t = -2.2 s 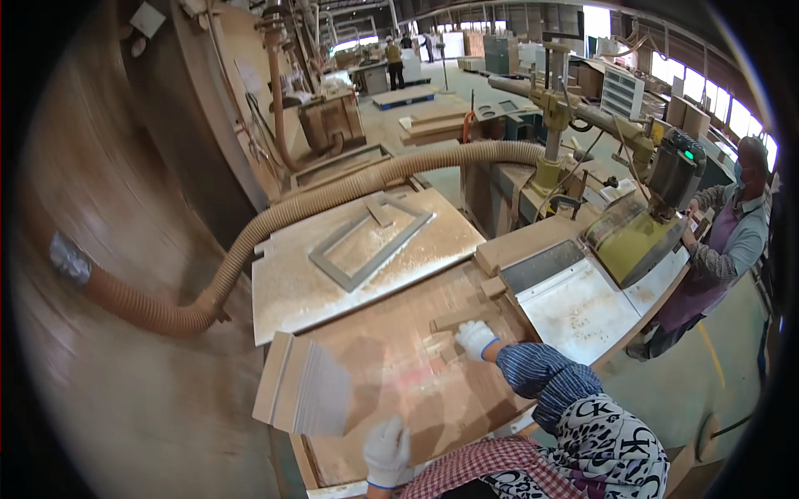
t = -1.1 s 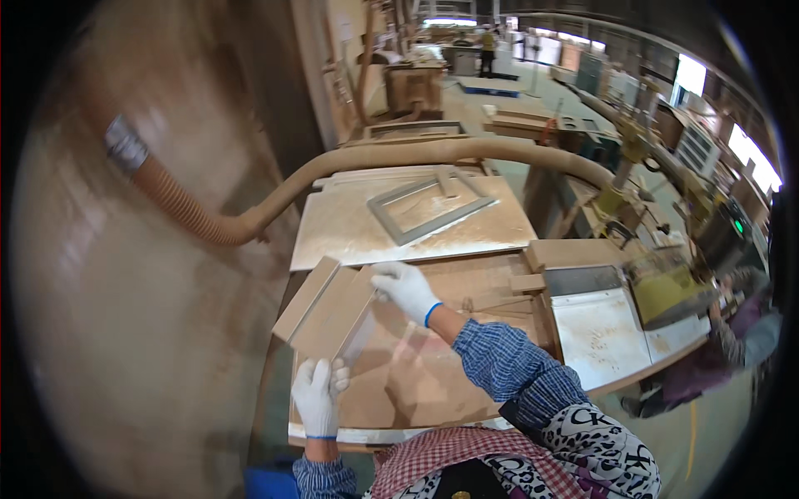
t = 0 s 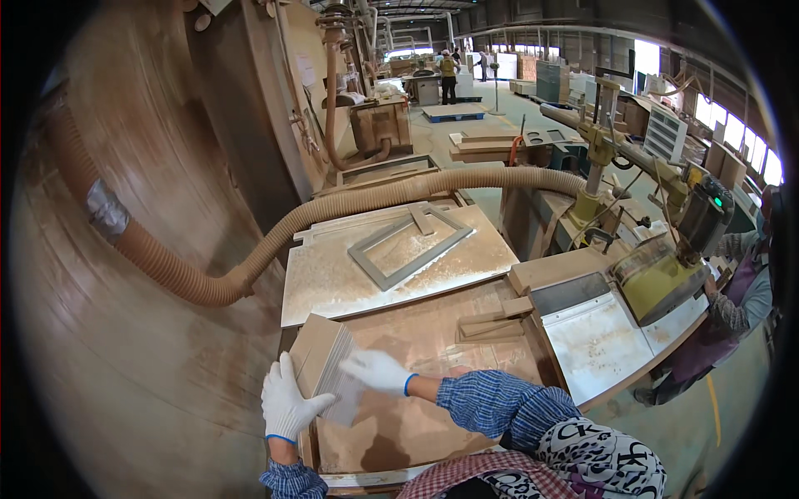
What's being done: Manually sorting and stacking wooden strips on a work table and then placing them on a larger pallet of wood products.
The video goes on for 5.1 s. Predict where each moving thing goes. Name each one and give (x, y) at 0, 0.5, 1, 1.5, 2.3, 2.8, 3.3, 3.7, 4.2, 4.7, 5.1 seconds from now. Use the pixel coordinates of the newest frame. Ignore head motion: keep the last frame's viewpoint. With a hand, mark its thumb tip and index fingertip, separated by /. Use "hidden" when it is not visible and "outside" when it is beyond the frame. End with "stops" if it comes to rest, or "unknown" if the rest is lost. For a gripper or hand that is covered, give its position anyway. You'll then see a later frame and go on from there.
bundle of white-edged wooden strips: (489, 328) (489, 328) (489, 328) (489, 328) (492, 335) (493, 371) (473, 401) (479, 394) (483, 397) (485, 411) (483, 404)
left hand: (330, 400)/(281, 356) (325, 402)/(284, 359) (328, 403)/(285, 361) (440, 401)/(432, 375) (477, 326)/(474, 316) (472, 398)/(469, 378) (416, 424)/(403, 418) (440, 393)/(429, 388) (442, 413)/(430, 405) (446, 426)/(436, 434) (441, 404)/(437, 410)
right hand: (343, 364)/(352, 367) (336, 391)/(341, 384) (387, 412)/(383, 406) (528, 423)/(529, 421) (494, 357)/(490, 362) (477, 401)/(472, 406) (489, 415)/(496, 410) (500, 378)/(507, 373) (507, 388)/(512, 380) (506, 409)/(514, 401) (498, 393)/(505, 386)

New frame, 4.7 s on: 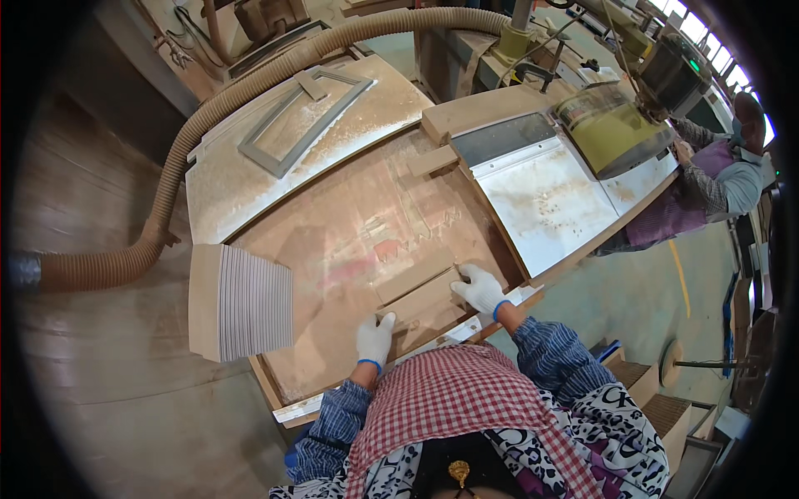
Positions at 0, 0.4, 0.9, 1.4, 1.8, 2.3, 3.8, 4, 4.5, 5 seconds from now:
bundle of white-edged wooden strips: (422, 299) (419, 288) (430, 307) (428, 318) (425, 309) (423, 298) (420, 296) (437, 321) stops
short wooden strip: hidden hidden hidden hidden hidden hidden (433, 163) (433, 163) (430, 164) (392, 238)
left hand: (392, 314)/(385, 325) (379, 290)/(378, 296) (404, 335)/(387, 305) (405, 339)/(389, 306) (404, 331)/(391, 302) (393, 317)/(381, 302) (401, 317)/(391, 290) (417, 336)/(408, 309) (415, 335)/(412, 317) (419, 329)/(413, 308)
right hand: (454, 283)/(461, 271) (439, 266)/(448, 254) (463, 307)/(457, 275) (461, 313)/(451, 283) (454, 305)/(442, 274) (449, 271)/(445, 265) (455, 311)/(450, 305) (460, 318)/(462, 314) (421, 182)/(412, 165) (408, 226)/(403, 222)

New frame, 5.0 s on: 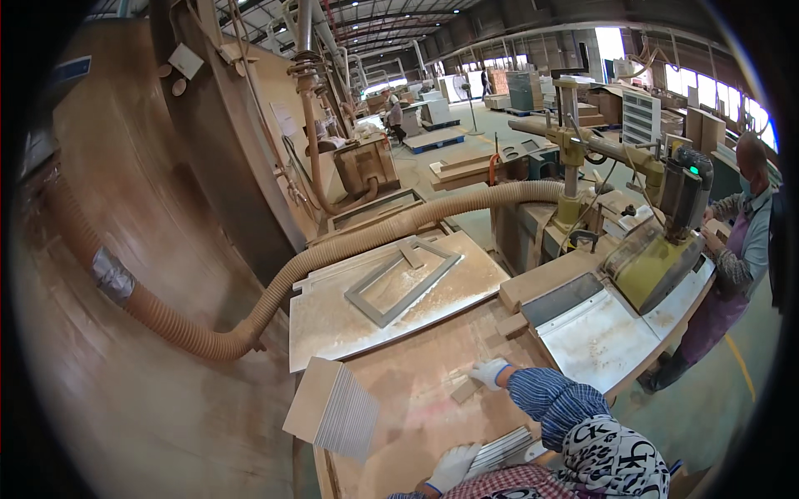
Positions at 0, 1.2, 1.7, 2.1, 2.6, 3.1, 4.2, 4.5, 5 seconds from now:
bundle of white-edged wooden strips: (499, 452) (489, 459) (483, 460) (485, 463) (483, 466) (498, 453) (485, 461) (486, 460) (491, 458)
short wooden strip: hidden (482, 342) (482, 342) (481, 351) (465, 359) (493, 424) hidden hidden hidden
short wooden strip: hidden hidden hidden (509, 322) (509, 322) (509, 322) (510, 326) (491, 350) (489, 396)
left hand: (482, 465)/(479, 447) (469, 455)/(455, 450) (494, 373)/(484, 343) (475, 365)/(468, 346) (466, 372)/(454, 359) (479, 444)/(480, 427) (512, 342)/(503, 323) (476, 367)/(471, 351) (465, 425)/(465, 405)
right hand: (481, 381)/(477, 377) (497, 450)/(493, 432) (502, 448)/(499, 433) (502, 446)/(502, 434) (498, 451)/(498, 438) (511, 420)/(513, 405) (497, 437)/(497, 429) (499, 435)/(500, 428) (509, 411)/(515, 394)

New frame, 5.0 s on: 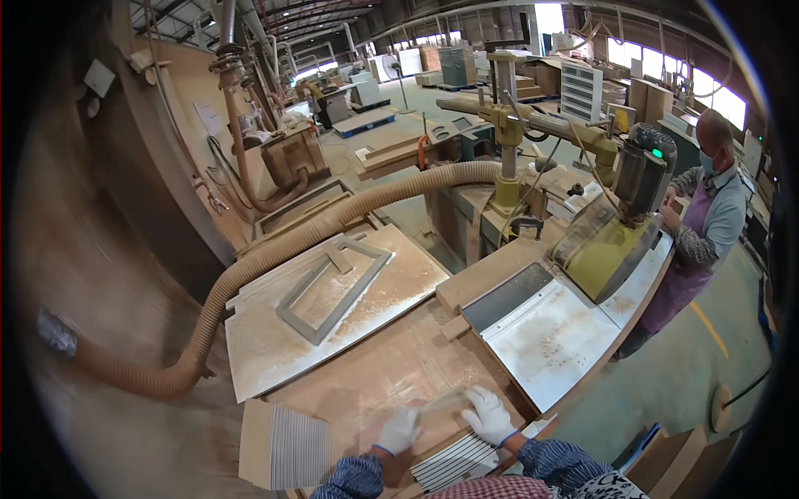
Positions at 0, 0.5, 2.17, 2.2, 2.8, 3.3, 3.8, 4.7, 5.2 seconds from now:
short wooden strip: (441, 404) (438, 435) hidden hidden hidden hidden hidden hidden hidden
short wooden strip: hidden hidden (436, 365) (437, 364) (423, 359) (376, 378) (345, 389) (379, 414) (380, 416)
left hand: (423, 430)/(419, 409) (415, 450)/(408, 438) (431, 367)/(418, 345) (428, 367)/(416, 348) (427, 367)/(414, 353) (382, 394)/(366, 384) (356, 414)/(333, 404) (381, 441)/(362, 429) (382, 442)/(363, 430)
right hand: (465, 415)/(469, 397) (465, 418)/(460, 411) (460, 436)/(459, 421) (458, 436)/(458, 421) (460, 434)/(459, 420) (461, 433)/(461, 418) (460, 435)/(461, 420) (442, 381)/(434, 366) (425, 385)/(419, 382)

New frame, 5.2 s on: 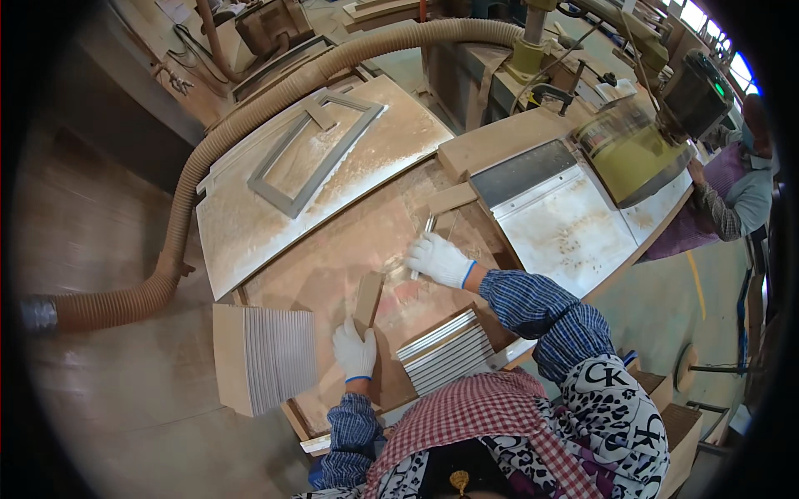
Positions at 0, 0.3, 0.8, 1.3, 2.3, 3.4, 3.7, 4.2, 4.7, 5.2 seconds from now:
bundle of white-edged wooden strips: (446, 356) (446, 356) (446, 356) (446, 356) (443, 352) (441, 341) stops
short wooden strip: (367, 302) (367, 302) (366, 302) (373, 302) (409, 316) hidden hidden hidden hidden hidden
pair of white-edged wooden strips: (423, 247) (429, 253) (419, 290) (416, 291) (434, 318) hidden hidden hidden hidden hidden
short wooden strip: (452, 198) (452, 198) (452, 198) (452, 198) (452, 198) (407, 278) (409, 326) hidden hidden hidden
left hand: (370, 333)/(350, 319) (370, 333)/(349, 320) (368, 329)/(350, 315) (370, 332)/(353, 317) (409, 334)/(410, 319) (376, 311)/(375, 303) (370, 322)/(370, 310) (391, 318)/(377, 304) (398, 355)/(400, 361) (401, 356)/(401, 370)
right hand: (420, 268)/(412, 263) (430, 270)/(420, 261) (409, 309)/(402, 305) (406, 311)/(404, 293) (425, 322)/(403, 305) (422, 284)/(420, 267) (441, 280)/(431, 266) (462, 279)/(452, 270) (481, 315)/(481, 315) (480, 316)/(483, 317)

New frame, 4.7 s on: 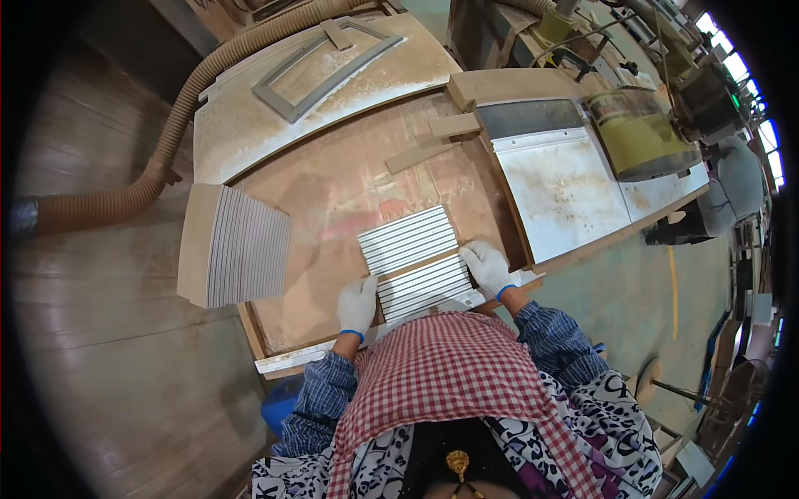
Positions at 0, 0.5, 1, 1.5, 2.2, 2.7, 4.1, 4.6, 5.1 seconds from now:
short wooden strip: (418, 155) (418, 155) (418, 155) (418, 155) (418, 155) (439, 146) (401, 216) hidden hidden
left hand: (371, 278)/(372, 286) (374, 277)/(372, 294) (357, 258)/(355, 273) (360, 226)/(360, 224) (380, 221)/(371, 217) (432, 161)/(428, 139) (355, 226)/(352, 217) (376, 273)/(364, 260) (373, 265)/(371, 253)
right hand: (464, 251)/(464, 253) (463, 249)/(466, 253) (460, 232)/(468, 241) (443, 203)/(433, 198) (442, 215)/(437, 211) (440, 220)/(435, 216) (439, 217)/(438, 199) (464, 225)/(459, 228) (457, 232)/(449, 216)

